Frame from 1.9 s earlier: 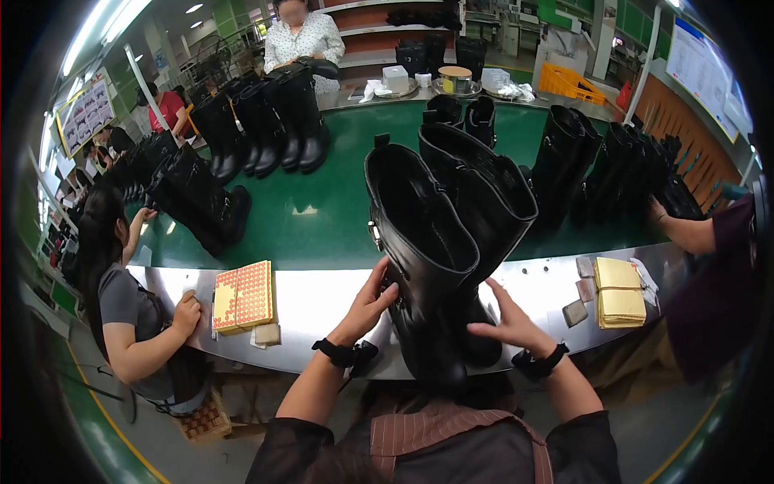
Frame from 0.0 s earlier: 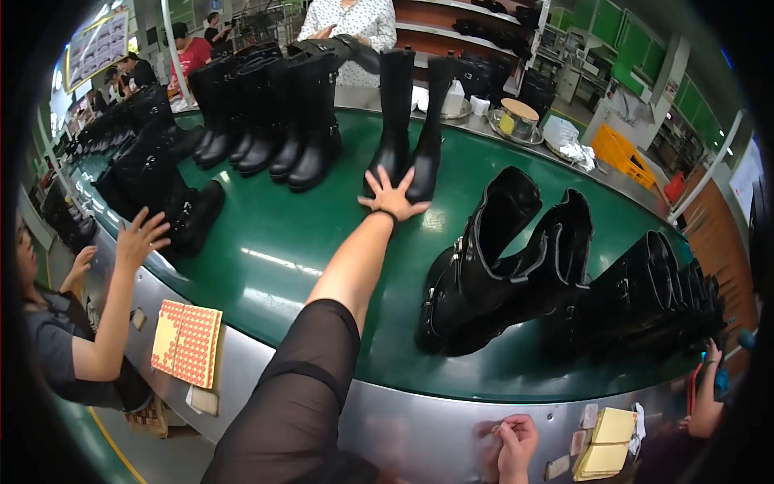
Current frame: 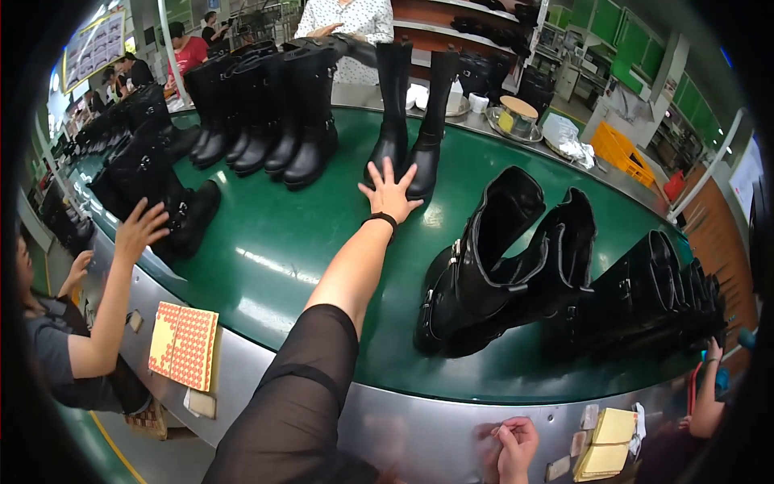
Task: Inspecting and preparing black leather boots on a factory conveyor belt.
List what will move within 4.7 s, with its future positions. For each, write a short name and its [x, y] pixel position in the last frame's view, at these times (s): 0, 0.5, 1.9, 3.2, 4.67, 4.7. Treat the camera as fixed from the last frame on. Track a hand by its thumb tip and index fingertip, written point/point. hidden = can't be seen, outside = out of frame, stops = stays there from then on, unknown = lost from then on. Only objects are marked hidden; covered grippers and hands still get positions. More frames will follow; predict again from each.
black leather boot: [391, 121] [386, 142] stops
black leather boot: [431, 128] [521, 391] stops
black quilted leather boot: [474, 269] [474, 269] [540, 391] outside [388, 396] [387, 396]
black quilted leather boot: [547, 276] [547, 276] [601, 406] [603, 468] stops
left hand: [423, 206]/[416, 166] [415, 223]/[412, 188] outside/[552, 442] unknown
right hand: [504, 429]/[508, 425] [500, 428]/[505, 423] [447, 475]/[530, 419] outside [417, 453]/[413, 466] [420, 453]/[414, 466]

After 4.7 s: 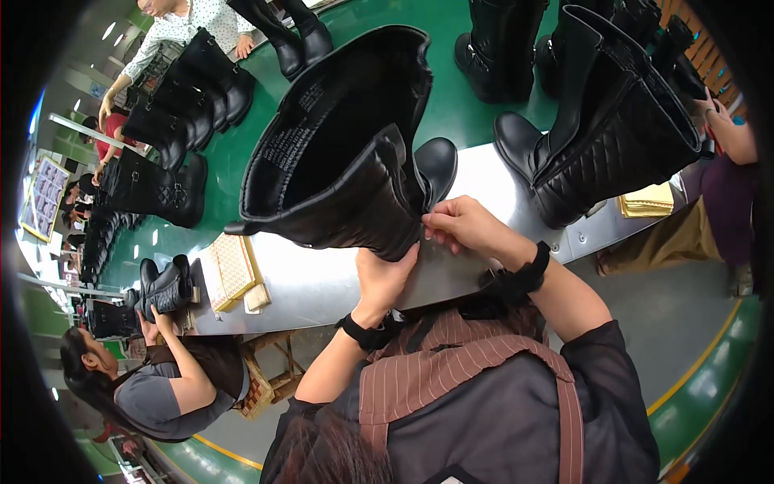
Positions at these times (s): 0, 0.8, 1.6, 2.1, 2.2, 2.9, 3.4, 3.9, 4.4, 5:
black quilted leather boot: [357, 169] [355, 172] [303, 183] [301, 180] [301, 180] [301, 180] [301, 180] [301, 180] [298, 189] [309, 215]
black quilted leather boot: [599, 133] [599, 133] [599, 133] [604, 150] [602, 152] [584, 143] [587, 142] [600, 124] [553, 140] [555, 170]
left hand: [413, 243]/[402, 228] [405, 242]/[385, 217] [369, 242]/[344, 224] [568, 174]/[523, 104] [569, 146]/[536, 93] [521, 219]/[509, 210] [526, 202]/[517, 229] [590, 126]/[559, 202] [370, 250]/[349, 217] [381, 231]/[401, 205]
right hand: [424, 218]/[430, 237] [414, 197]/[420, 226] [650, 205]/[706, 171] [668, 222]/[659, 227] [668, 236]/[657, 243] [542, 226]/[549, 198] [535, 227]/[539, 202] [526, 232]/[534, 205] [505, 241]/[508, 196] [514, 227]/[483, 209]

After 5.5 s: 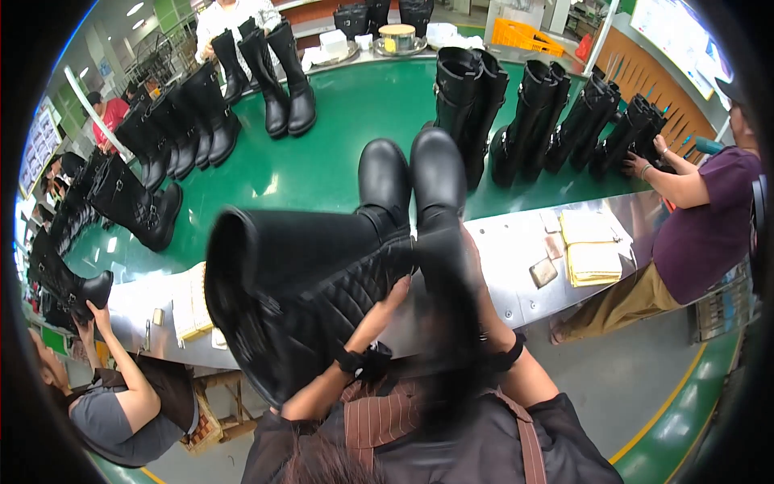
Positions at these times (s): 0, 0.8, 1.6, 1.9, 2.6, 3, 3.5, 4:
black quilted leather boot: [327, 272] [484, 274] [356, 163] [364, 169] [367, 218] [487, 300] [492, 304] [510, 262]
black quilted leather boot: [447, 260] [539, 210] [459, 153] [452, 158] [464, 213] [528, 347] [531, 353] [523, 308]
left hand: [409, 284]/[410, 266] [384, 249]/[402, 229] [335, 260]/[366, 241] [341, 261]/[368, 243] [333, 264]/[377, 244] [388, 262]/[426, 271] [386, 281]/[401, 259] [397, 289]/[408, 275]
right hand: [444, 291]/[450, 233] [493, 241]/[453, 239] [502, 253]/[474, 240] [498, 252]/[472, 243] [456, 289]/[478, 231] [488, 303]/[470, 262] [484, 289]/[479, 258] [524, 298]/[527, 254]

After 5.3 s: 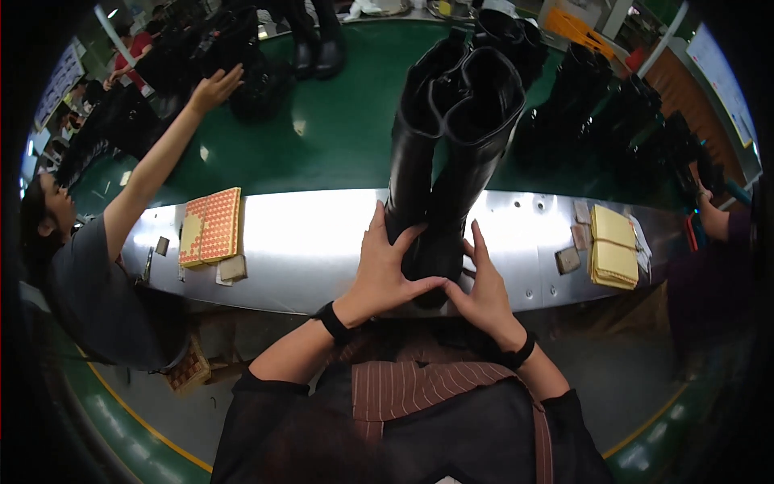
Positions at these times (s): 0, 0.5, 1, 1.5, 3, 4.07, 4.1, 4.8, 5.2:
black quilted leather boot: [415, 169] [358, 166] [359, 19] [359, 35] stops
black quilted leather boot: [466, 169] [401, 129] [387, 7] [389, 27] stops
black quilted leather boot: [493, 36] [493, 36] [493, 36] [493, 36] [449, 135] [427, 239] [418, 248] [355, 232] [348, 210]
black quilted leather boot: [527, 54] [527, 54] [527, 54] [527, 54] [492, 165] [583, 182] stops
left hand: [437, 280]/[422, 223] [405, 247]/[378, 213] [404, 52]/[374, 34] [403, 99]/[397, 94] [476, 244]/[461, 177] [393, 373]/[436, 358] [391, 383]/[437, 370] [325, 361]/[355, 346] [327, 351]/[362, 327]
right hand: [446, 281]/[480, 223] [487, 203]/[500, 174] [504, 205]/[509, 190] [494, 210]/[496, 199] [442, 266]/[473, 194] [486, 273]/[517, 192] [457, 266]/[481, 180] [434, 154]/[433, 143] [362, 254]/[386, 220]

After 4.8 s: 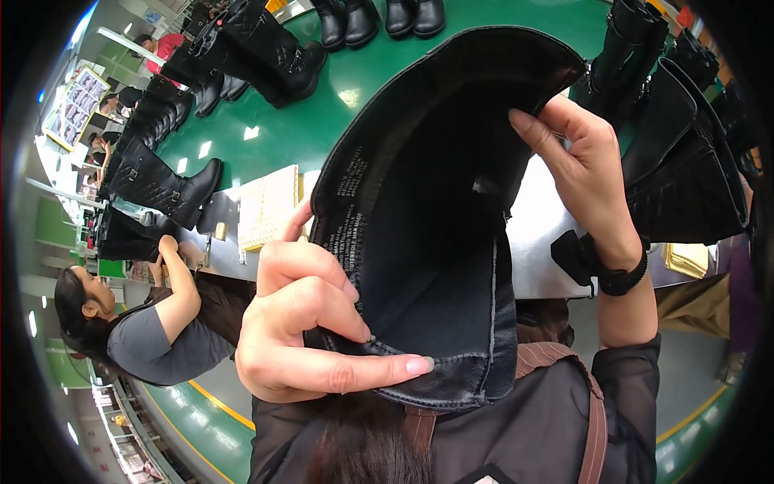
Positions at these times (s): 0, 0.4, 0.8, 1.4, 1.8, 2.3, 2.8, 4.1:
black quilted leather boot: [429, 230] [415, 200] [415, 191] [419, 177] [387, 165] [387, 165] [387, 165] [402, 141]
black quilted leather boot: [677, 169] [677, 169] [677, 169] [677, 169] [673, 186] [683, 201] [655, 179] [655, 179]
left hand: [393, 376]/[428, 367] [396, 366]/[437, 345] [396, 361]/[430, 346] [340, 273]/[352, 225] [536, 363]/[557, 312] [628, 142]/[629, 100] [531, 269]/[516, 254] [439, 227]/[431, 211]
right hand: [514, 124]/[512, 110] [437, 247]/[464, 207] [417, 245]/[446, 173] [710, 240]/[740, 185] [702, 285]/[693, 259] [710, 294]/[715, 294] [656, 256]/[689, 189] [598, 270]/[619, 265]

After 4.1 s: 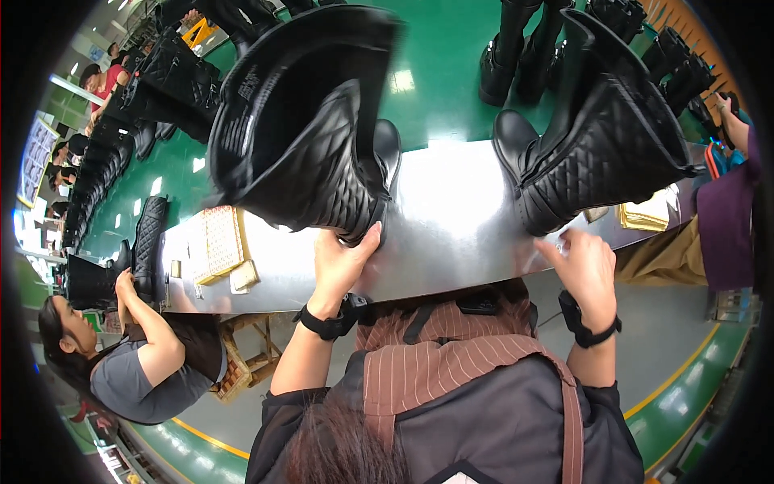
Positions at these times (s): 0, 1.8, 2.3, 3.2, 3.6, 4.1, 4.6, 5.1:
black quilted leather boot: [321, 151] [299, 159] stops
black quilted leather boot: [587, 145] [588, 147] [590, 136] [587, 140] [585, 137] [577, 122] [590, 135] [602, 126]
left hand: [375, 229]/[365, 215] [419, 248]/[404, 254] [522, 201]/[509, 203] [549, 176]/[542, 196] [560, 178]/[551, 207] [560, 179]/[552, 212] [561, 180]/[556, 210] [604, 109]/[602, 179]
right hand: [548, 243]/[570, 234] [644, 192]/[646, 146] [537, 215]/[547, 194] [537, 221]/[539, 186] [535, 224]/[539, 186] [625, 144]/[628, 107] unknown

